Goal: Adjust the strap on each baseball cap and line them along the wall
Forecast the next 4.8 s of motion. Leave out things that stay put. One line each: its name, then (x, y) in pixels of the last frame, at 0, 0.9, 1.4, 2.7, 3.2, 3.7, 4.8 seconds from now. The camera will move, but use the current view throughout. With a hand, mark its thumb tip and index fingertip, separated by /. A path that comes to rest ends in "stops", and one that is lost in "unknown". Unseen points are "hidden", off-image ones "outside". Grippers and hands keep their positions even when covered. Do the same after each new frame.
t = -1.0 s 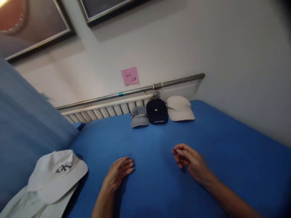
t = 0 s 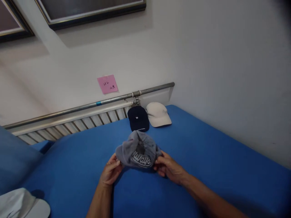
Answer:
gray baseball cap: (138, 151) (147, 167) (153, 168) (150, 165) stops
left hand: (120, 158)/(119, 150) (136, 175)/(139, 167) (147, 192)/(150, 192) (144, 180)/(147, 188) (143, 180)/(145, 188) (147, 180)/(145, 188) (146, 177)/(143, 186)
right hand: (155, 160)/(153, 153) (154, 168)/(160, 171) (169, 144)/(167, 139) (150, 179)/(146, 180) (150, 176)/(151, 183) (150, 180)/(144, 179) (149, 178)/(143, 176)

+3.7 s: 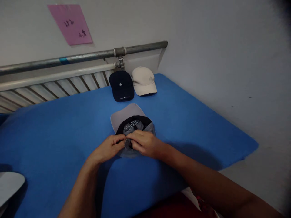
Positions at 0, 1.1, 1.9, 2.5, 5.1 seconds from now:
gray baseball cap: (132, 128) (132, 128) (132, 128) (132, 129) outside
left hand: (129, 141)/(127, 148) (128, 140)/(125, 146) (128, 141)/(128, 147) (127, 142)/(128, 144) (25, 176)/(28, 177)
right hand: (132, 142)/(126, 142) (131, 140)/(125, 139) (134, 139)/(135, 140) (135, 136)/(127, 131) (141, 123)/(140, 122)

